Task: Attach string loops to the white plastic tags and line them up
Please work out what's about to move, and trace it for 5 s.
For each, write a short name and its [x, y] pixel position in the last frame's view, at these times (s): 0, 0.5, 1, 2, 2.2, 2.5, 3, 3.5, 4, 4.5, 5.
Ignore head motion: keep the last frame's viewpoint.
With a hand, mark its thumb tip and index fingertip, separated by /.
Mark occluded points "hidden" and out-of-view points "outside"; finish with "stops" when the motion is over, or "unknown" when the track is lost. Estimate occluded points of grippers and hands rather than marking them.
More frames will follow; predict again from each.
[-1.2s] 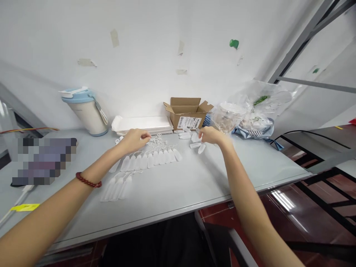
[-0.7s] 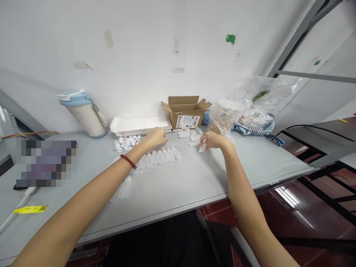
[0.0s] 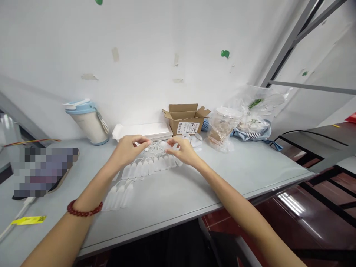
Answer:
white plastic tag: [165, 145] [154, 150] [151, 149] [158, 147] [158, 148] [159, 145] [159, 149] [152, 166] [135, 196] [136, 192] [137, 192]
white string loop: [152, 142] [151, 144] [150, 143] [156, 143] [158, 142] [156, 140] [156, 137] hidden hidden hidden [138, 178]
left hand: [151, 142]/[150, 144] [148, 146]/[149, 148] [145, 145]/[149, 147] [151, 152]/[157, 145] [153, 152]/[158, 146] [152, 150]/[155, 146] [156, 155]/[160, 143] [151, 176]/[153, 161] [131, 206]/[137, 190] [132, 201]/[138, 186] [147, 159]/[147, 156]
right hand: [164, 150]/[166, 146] [154, 156]/[153, 150] [151, 153]/[150, 148] [156, 153]/[154, 141] [158, 150]/[155, 142] [159, 147]/[158, 142] [158, 147]/[158, 145] [147, 166]/[150, 164] [140, 195]/[142, 196] [140, 196]/[139, 195] [151, 168]/[151, 170]

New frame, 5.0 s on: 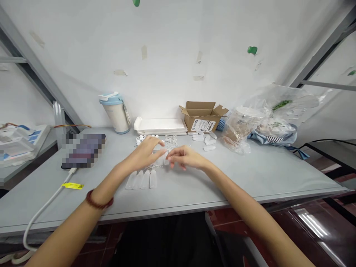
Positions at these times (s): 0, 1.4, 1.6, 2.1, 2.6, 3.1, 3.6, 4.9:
white plastic tag: [209, 148] hidden hidden [198, 139] [191, 138] [187, 138] [181, 141] [178, 141]
left hand: [165, 150]/[165, 148] [156, 147]/[165, 147] [160, 146]/[165, 147] [159, 146]/[165, 146] [161, 144]/[167, 144] [162, 138]/[167, 137] [163, 135]/[166, 136] [173, 136]/[170, 133]
right hand: [169, 159]/[168, 161] [205, 142]/[199, 137] [203, 142]/[198, 137] [197, 141]/[193, 137] [195, 141]/[191, 136] [192, 142]/[188, 137] [187, 144]/[182, 140] [182, 145]/[180, 139]

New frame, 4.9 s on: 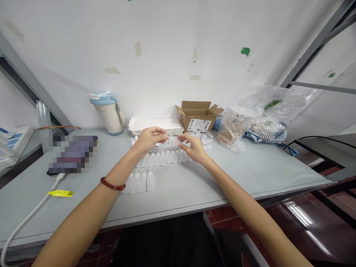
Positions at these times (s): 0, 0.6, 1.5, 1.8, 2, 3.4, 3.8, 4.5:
white plastic tag: [175, 141] [171, 143] [173, 144] [175, 142] [175, 143] [157, 180] stops
white string loop: [169, 137] [168, 140] [170, 139] [175, 136] [174, 137] hidden [156, 167] [157, 168]
left hand: [169, 136]/[166, 134] [171, 136]/[170, 138] [172, 140]/[172, 143] [176, 147]/[180, 136] [178, 152]/[180, 139] [155, 188]/[158, 173] [155, 166]/[156, 172] [164, 137]/[163, 143]
right hand: [179, 145]/[176, 139] [173, 149]/[172, 140] [172, 149]/[171, 139] [175, 145]/[175, 137] [174, 146]/[174, 139] [162, 186]/[162, 184] [164, 176]/[162, 177] [200, 140]/[196, 139]

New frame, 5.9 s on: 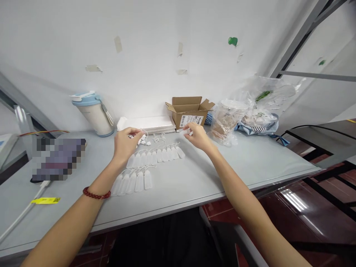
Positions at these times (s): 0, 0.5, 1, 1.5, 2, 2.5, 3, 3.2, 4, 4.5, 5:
white plastic tag: [184, 133] [161, 142] [159, 142] [157, 145] [157, 144] [158, 147] [160, 148] [162, 144] [161, 152] [156, 177] [155, 176]
white string loop: [145, 133] [154, 139] [155, 142] [154, 141] [156, 139] [153, 139] [157, 140] [158, 135] [161, 142] [158, 150] [156, 159]
left hand: [144, 131]/[143, 133] [155, 136]/[153, 138] [157, 139]/[156, 141] [156, 139]/[156, 140] [159, 140]/[158, 138] [161, 141]/[158, 145] [161, 141]/[156, 150] [160, 143]/[159, 148] [162, 157]/[163, 147] [156, 183]/[156, 172] [158, 186]/[155, 172]
right hand: [187, 135]/[183, 132] [165, 144]/[170, 142] [164, 145]/[170, 143] [162, 148]/[167, 147] [163, 145]/[168, 144] [161, 147]/[166, 143] [158, 152]/[156, 143] [159, 146]/[159, 142] [158, 148]/[159, 149] [158, 176]/[162, 177] [157, 180]/[162, 179]

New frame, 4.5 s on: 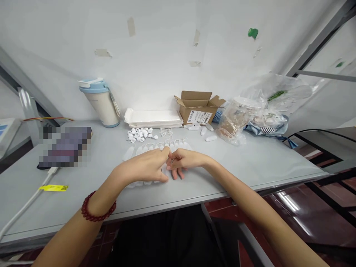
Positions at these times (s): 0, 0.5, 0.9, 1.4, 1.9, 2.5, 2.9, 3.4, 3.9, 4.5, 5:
white plastic tag: [211, 138] [211, 138] [211, 138] [207, 137] [205, 136] [189, 130] [169, 141] [171, 141] [175, 137] [173, 139] [173, 139]
white string loop: [167, 144] [164, 153] [162, 160] [162, 160] [162, 160] [162, 160] [162, 160] [162, 160] [162, 160] [162, 160] hidden
white string loop: hidden hidden hidden hidden hidden [159, 128] [166, 135] [170, 135] [172, 130] [170, 133] [168, 132]
left hand: [165, 177]/[165, 166] [167, 180]/[163, 166] [165, 150]/[160, 147] [157, 138]/[156, 141] [159, 135]/[163, 136] [155, 131]/[160, 130] [165, 136]/[168, 140] [168, 137]/[171, 136] [169, 138]/[174, 139] stops
right hand: [167, 171]/[171, 171] [166, 174]/[171, 174] [181, 159]/[182, 159] [213, 145]/[208, 137] [207, 141]/[204, 135] [187, 133]/[187, 131] [170, 145]/[168, 139] [171, 143]/[168, 139] [172, 141]/[170, 131] [171, 143]/[174, 137] [171, 143]/[176, 137]

